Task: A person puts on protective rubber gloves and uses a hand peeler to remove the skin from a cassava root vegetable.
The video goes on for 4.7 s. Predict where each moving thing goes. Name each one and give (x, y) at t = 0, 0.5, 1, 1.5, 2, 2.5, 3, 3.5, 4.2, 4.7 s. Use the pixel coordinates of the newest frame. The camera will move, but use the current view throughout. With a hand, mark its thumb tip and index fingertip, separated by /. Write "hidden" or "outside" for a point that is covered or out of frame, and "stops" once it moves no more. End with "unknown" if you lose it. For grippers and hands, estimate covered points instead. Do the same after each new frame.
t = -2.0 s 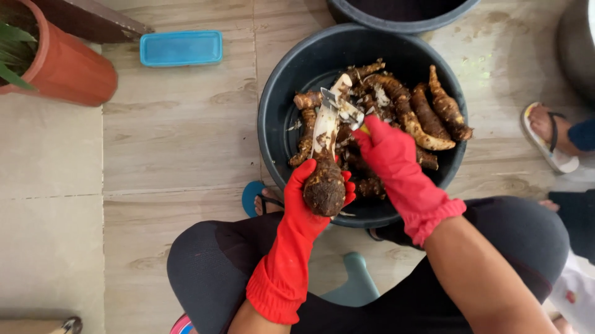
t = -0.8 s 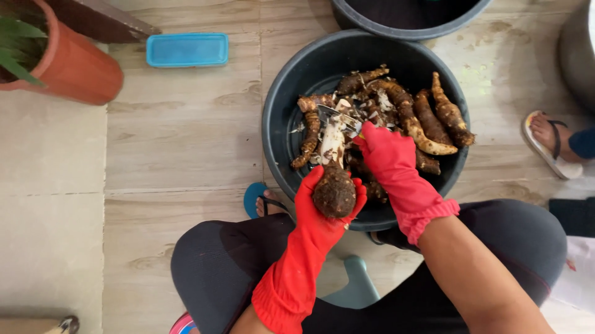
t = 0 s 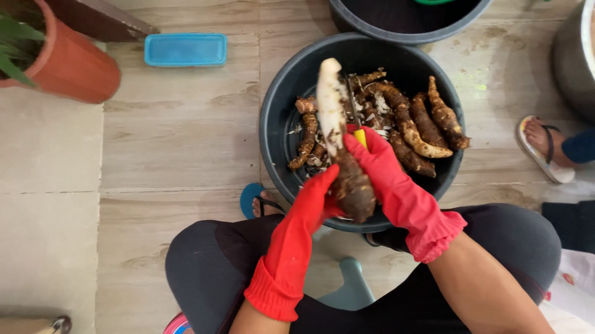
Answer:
long partly peeled cassava root: (338, 141) (304, 138) (314, 142) (331, 158) (344, 168) (340, 161) (341, 162) (346, 167) (346, 164) (363, 180)
metal peeler with yellow handle: (355, 119) (328, 164) (335, 158) (353, 121) (353, 122) (377, 104) (358, 115) (367, 114) (377, 119) (386, 91)
left hand: (334, 161)/(346, 167) (335, 174)/(305, 142) (337, 180)/(312, 146) (338, 193)/(334, 163) (336, 199)/(340, 174) (324, 195)/(338, 169) (325, 195)/(338, 168) (323, 202)/(341, 172) (322, 204)/(345, 170) (323, 215)/(354, 186)
right hand: (333, 138)/(339, 129) (349, 180)/(347, 164) (346, 174)/(348, 160) (362, 146)/(369, 130) (370, 135)/(384, 128) (376, 128)/(381, 116) (369, 126)/(372, 107) (377, 122)/(382, 112) (395, 133)/(393, 117) (399, 111)/(399, 103)

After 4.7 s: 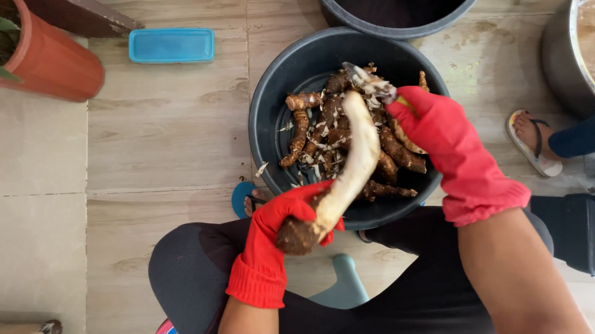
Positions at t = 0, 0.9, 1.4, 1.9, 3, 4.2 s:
long partly peeled cassava root: (353, 178) (338, 164) (357, 177) (317, 129) (312, 125) (309, 122)
metal peeler with yellow handle: (376, 87) (355, 124) (375, 96) (335, 143) (336, 125) (319, 153)
left hand: (313, 214)/(344, 184) (305, 204)/(338, 173) (309, 215)/(349, 185) (305, 143)/(312, 146) (304, 136)/(321, 146) (302, 143)/(324, 145)
right hand: (389, 108)/(389, 99) (368, 135)/(364, 116) (383, 108)/(387, 98) (354, 163)/(351, 151) (344, 148)/(345, 145) (340, 159)/(347, 161)

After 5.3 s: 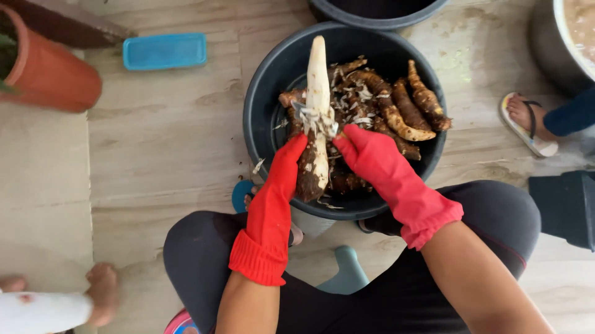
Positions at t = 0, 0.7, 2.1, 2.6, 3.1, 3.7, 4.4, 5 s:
long partly peeled cassava root: (317, 113) (320, 115) (310, 112) (294, 116) (312, 120) (287, 108) (281, 102) (301, 106)
metal peeler with yellow handle: (322, 123) (328, 117) (335, 110) (317, 135) (313, 143) (306, 163) (306, 161) (310, 146)
left hand: (307, 144)/(315, 134) (306, 143)/(309, 129) (299, 143)/(314, 135) (286, 131)/(299, 128) (310, 148)/(323, 147) (276, 131)/(302, 134) (271, 125)/(294, 126) (294, 124)/(307, 126)
right hand: (337, 148)/(341, 145) (338, 152)/(340, 136) (351, 129)/(348, 124) (338, 150)/(333, 148) (327, 160)/(326, 146) (326, 177)/(331, 171) (327, 172)/(336, 172) (328, 163)/(332, 158)

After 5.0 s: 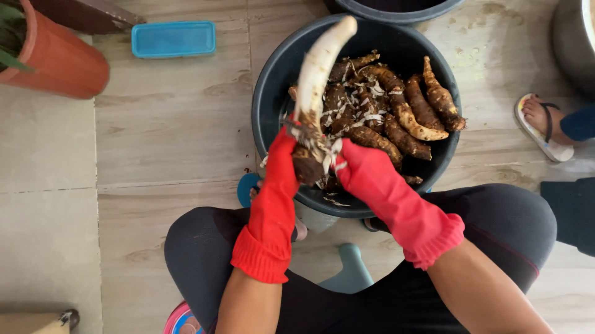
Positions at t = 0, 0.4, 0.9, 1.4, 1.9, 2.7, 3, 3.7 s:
long partly peeled cassava root: (309, 100) (310, 99) (295, 98) (315, 103) (298, 97) (303, 98) (299, 94) (317, 105)
metal peeler with yellow handle: (316, 141) (333, 133) (307, 165) (321, 132) (309, 161) (320, 148) (312, 150) (325, 124)
left hand: (300, 118)/(314, 121) (296, 122)/(303, 112) (286, 124)/(288, 107) (313, 124)/(306, 107) (297, 110)/(290, 100) (293, 126)/(300, 112) (289, 120)/(298, 110) (305, 130)/(312, 118)
right hand: (334, 159)/(338, 154) (342, 159)/(346, 151) (330, 178)/(335, 175) (341, 158)/(341, 159) (332, 173)/(340, 176) (337, 162)/(341, 168) (333, 164)/(337, 168) (341, 143)/(350, 141)

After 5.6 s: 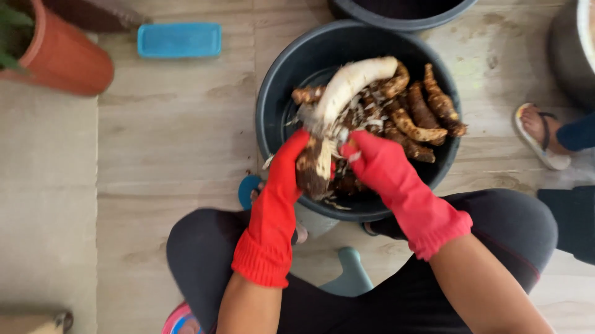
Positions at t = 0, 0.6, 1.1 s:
long partly peeled cassava root: (327, 113) (316, 115) (325, 126)
metal peeler with yellow handle: (331, 130) (313, 155) (335, 116)
left hand: (301, 129)/(324, 135) (306, 135)/(325, 137) (309, 135)/(313, 127)
right hand: (341, 152)/(344, 144) (328, 173)/(329, 164) (349, 147)/(348, 144)

